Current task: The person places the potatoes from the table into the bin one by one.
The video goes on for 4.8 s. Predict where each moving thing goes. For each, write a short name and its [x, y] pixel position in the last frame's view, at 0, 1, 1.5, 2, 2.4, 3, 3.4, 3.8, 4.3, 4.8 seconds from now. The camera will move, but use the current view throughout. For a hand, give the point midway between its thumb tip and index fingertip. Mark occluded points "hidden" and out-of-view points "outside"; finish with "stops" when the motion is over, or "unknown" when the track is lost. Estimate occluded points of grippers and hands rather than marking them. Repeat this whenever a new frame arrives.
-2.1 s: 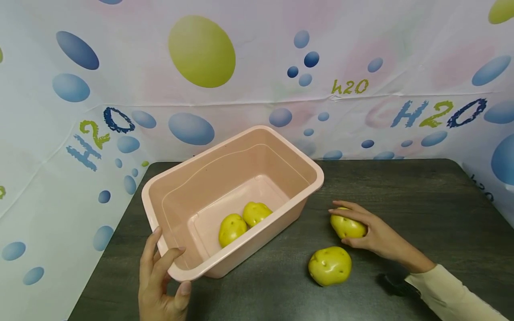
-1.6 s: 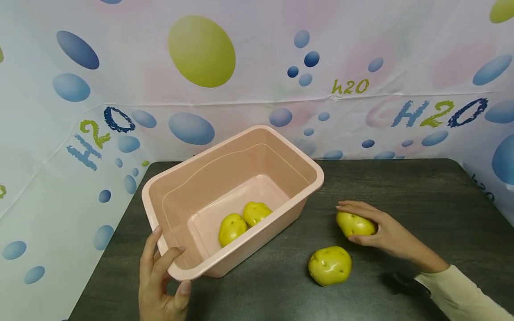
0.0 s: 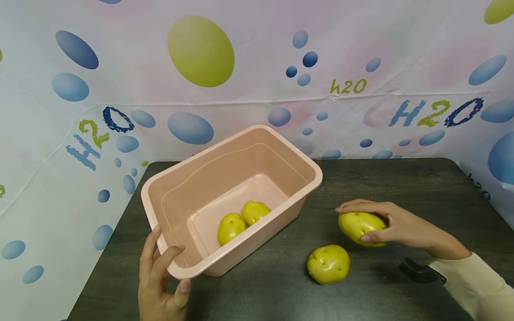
yellow potato: [363, 227] [367, 223] [366, 215] [353, 202] [338, 189] [306, 173] [277, 165] [252, 163] [221, 170] [204, 182]
right hand: [350, 222] [354, 218] [352, 209] [338, 196] [323, 184] [289, 172] [259, 163] [234, 160] [201, 170] [184, 185]

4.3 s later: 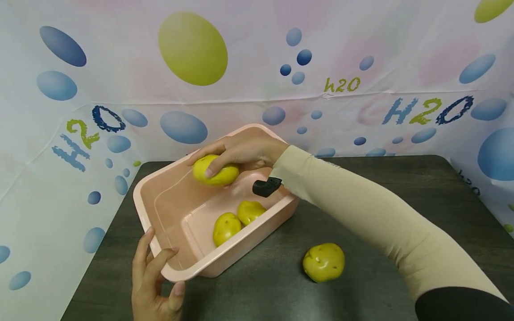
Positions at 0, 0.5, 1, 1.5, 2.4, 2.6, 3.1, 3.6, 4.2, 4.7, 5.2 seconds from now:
yellow potato: [215, 170] [197, 183] [192, 198] [214, 207] stops
right hand: [195, 171] [177, 186] [171, 202] [174, 199] [184, 185] [203, 184] [244, 203] [287, 214] [322, 226] [328, 236] [321, 242]

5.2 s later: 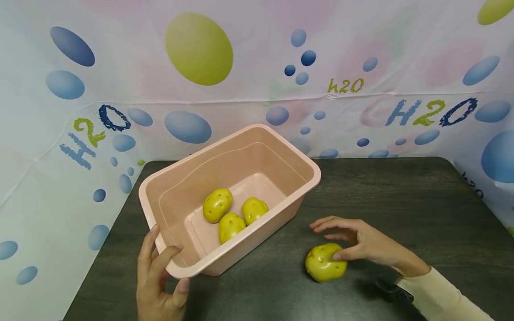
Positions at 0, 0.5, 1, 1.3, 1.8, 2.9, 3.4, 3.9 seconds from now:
yellow potato: [326, 262] [326, 262] [326, 262] [328, 265] [329, 263] [331, 263] [341, 252] [354, 246]
right hand: [324, 242] [318, 248] [318, 256] [317, 260] [317, 259] [317, 263] [327, 255] [338, 252]

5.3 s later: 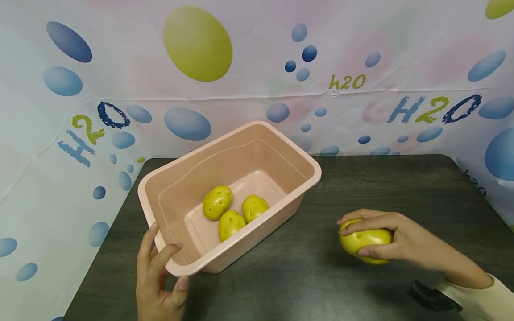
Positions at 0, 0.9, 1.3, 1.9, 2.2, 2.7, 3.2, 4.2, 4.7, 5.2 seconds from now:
yellow potato: [366, 242] [358, 214] [338, 193] [290, 161] [272, 155] [246, 157] [243, 164] [245, 187] stops
right hand: [351, 242] [340, 210] [319, 183] [272, 150] [254, 144] [230, 146] [230, 153] [240, 152] [255, 148] [305, 155]

